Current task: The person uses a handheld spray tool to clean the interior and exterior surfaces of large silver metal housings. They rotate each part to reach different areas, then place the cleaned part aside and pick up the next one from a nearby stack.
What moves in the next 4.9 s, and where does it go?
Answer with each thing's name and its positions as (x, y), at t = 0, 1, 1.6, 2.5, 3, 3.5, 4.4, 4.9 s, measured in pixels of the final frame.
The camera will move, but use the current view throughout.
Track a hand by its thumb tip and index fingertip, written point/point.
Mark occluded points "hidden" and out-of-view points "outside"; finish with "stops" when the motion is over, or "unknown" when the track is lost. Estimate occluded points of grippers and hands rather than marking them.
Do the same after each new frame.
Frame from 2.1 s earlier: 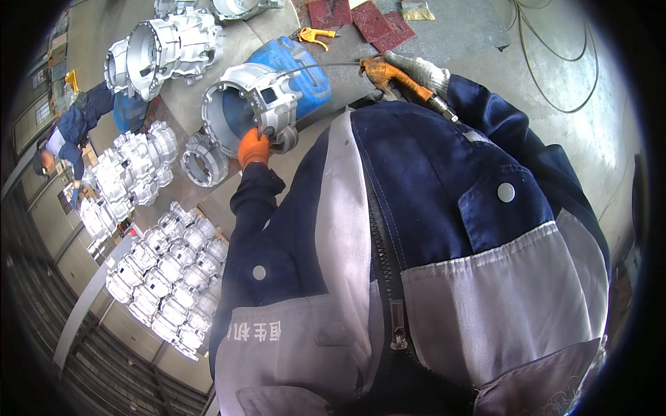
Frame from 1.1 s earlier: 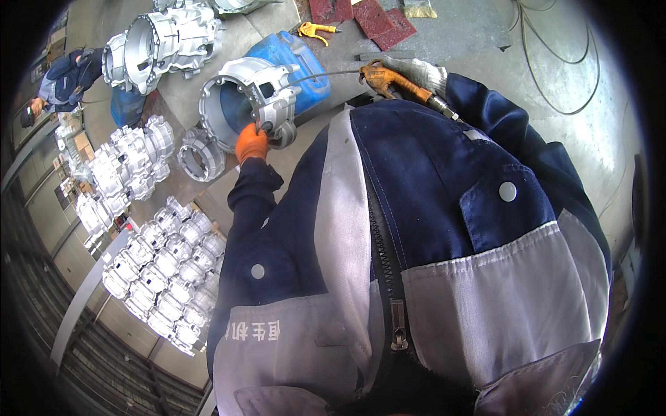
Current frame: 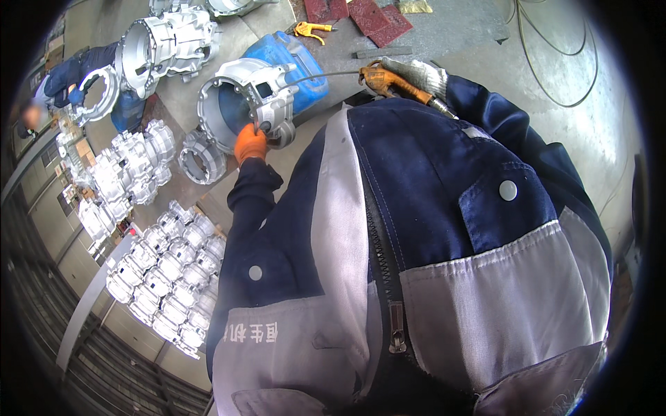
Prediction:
silver metal bell housing: (246, 103) (247, 98) (247, 100) (240, 95) (237, 95) (232, 95) (217, 118) (218, 117)
orange air gun with long nozzle: (388, 80) (394, 78) (393, 71) (372, 69) (348, 61) (251, 57) (298, 67) (271, 83)
left hand: (261, 130)/(256, 127) (245, 113)/(242, 112) (259, 127)/(247, 134) (246, 103)/(236, 100) (270, 105)/(258, 103) (267, 102)/(262, 102) (189, 152)/(199, 134) (186, 147)/(176, 142)
right hand: (381, 59)/(371, 72) (387, 55)/(377, 66) (383, 49)/(371, 62) (361, 55)/(356, 68) (328, 49)/(338, 64) (242, 61)/(254, 50) (283, 51)/(292, 59) (253, 64)/(262, 81)

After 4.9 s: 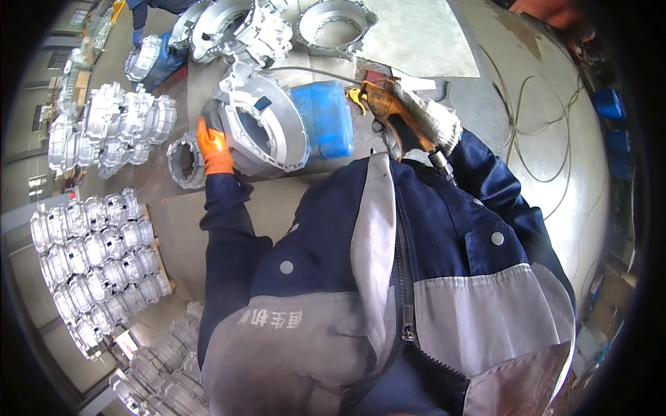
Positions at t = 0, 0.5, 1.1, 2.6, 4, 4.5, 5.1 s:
orange air gun with long nozzle: (389, 106) (399, 119) (378, 113) (403, 145) (378, 152) (373, 145) (367, 122)
left hand: (213, 126)/(205, 116) (211, 102)/(203, 104) (221, 99)/(210, 103) (214, 100)/(203, 101) (211, 102)/(205, 103) (214, 102)/(205, 92) (212, 110)/(199, 97)
right hand: (396, 85)/(375, 102) (404, 104)/(384, 124) (397, 106)/(373, 120) (419, 138)/(398, 145) (375, 138)/(375, 153) (369, 131)/(372, 150) (363, 111)/(368, 138)

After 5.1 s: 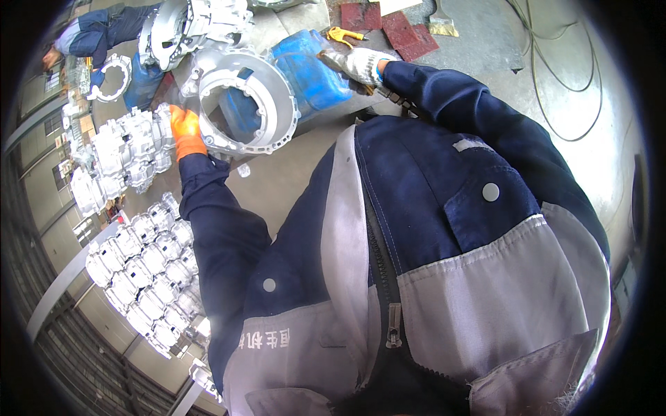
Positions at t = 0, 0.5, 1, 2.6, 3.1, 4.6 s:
orange air gun with long nozzle: (338, 64) (325, 55) (316, 52) (358, 40) (318, 25) (358, 39)
left hand: (192, 110)/(177, 104) (190, 109)/(177, 103) (192, 107)/(183, 103) (186, 100)/(187, 89) (206, 89)/(185, 89) (206, 103)/(189, 89)
right hand: (327, 54)/(348, 80) (314, 49)/(334, 71) (305, 38)/(319, 62) (344, 14)/(334, 37) (314, 0)/(297, 28) (348, 14)/(337, 29)

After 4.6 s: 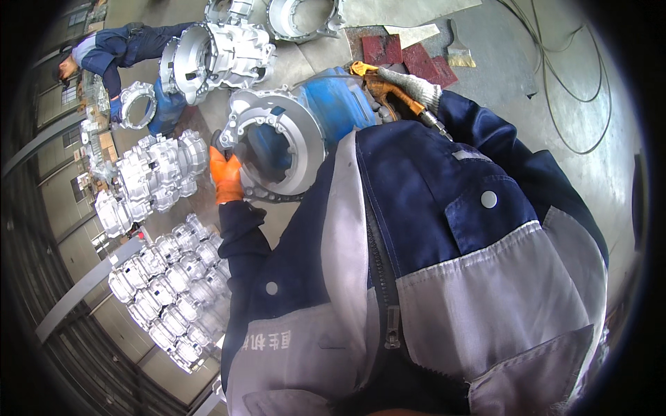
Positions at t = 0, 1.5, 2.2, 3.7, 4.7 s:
right hand: (378, 65)/(367, 78) (385, 71)/(374, 82) (379, 64)/(367, 79) (377, 72)/(367, 81) (382, 74)/(375, 89)

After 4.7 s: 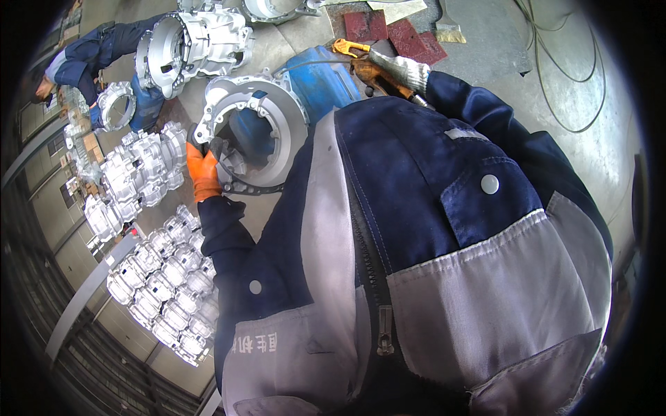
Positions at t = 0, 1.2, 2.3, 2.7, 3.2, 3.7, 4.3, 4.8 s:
orange air gun with long nozzle: (375, 74) (375, 73) (353, 58) (366, 69) (362, 68) (386, 86) (385, 93) (374, 78)
right hand: (367, 52)/(360, 68) (360, 54)/(353, 62) (341, 38)/(335, 61) (356, 49)/(347, 56) (352, 46)/(343, 59) (373, 66)/(370, 79) (370, 74)/(370, 84) (359, 51)/(347, 67)

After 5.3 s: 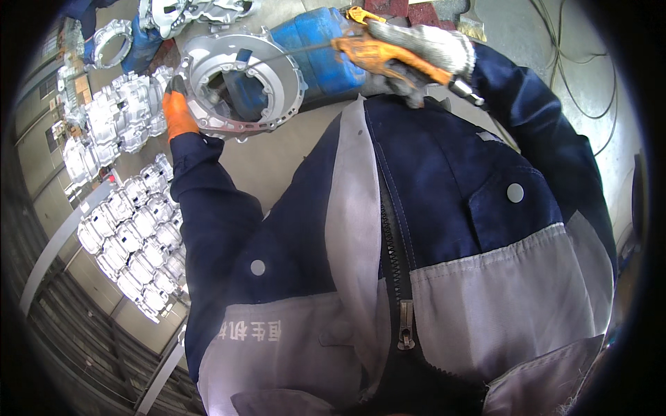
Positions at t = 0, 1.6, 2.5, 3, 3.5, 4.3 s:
orange air gun with long nozzle: (383, 56) (419, 87) (418, 88) (414, 88) stops
right hand: (380, 25)/(372, 70) (413, 66)/(401, 82) (418, 93)/(403, 75) (415, 96)/(398, 83) (411, 90)/(394, 79) (410, 87)/(393, 79)

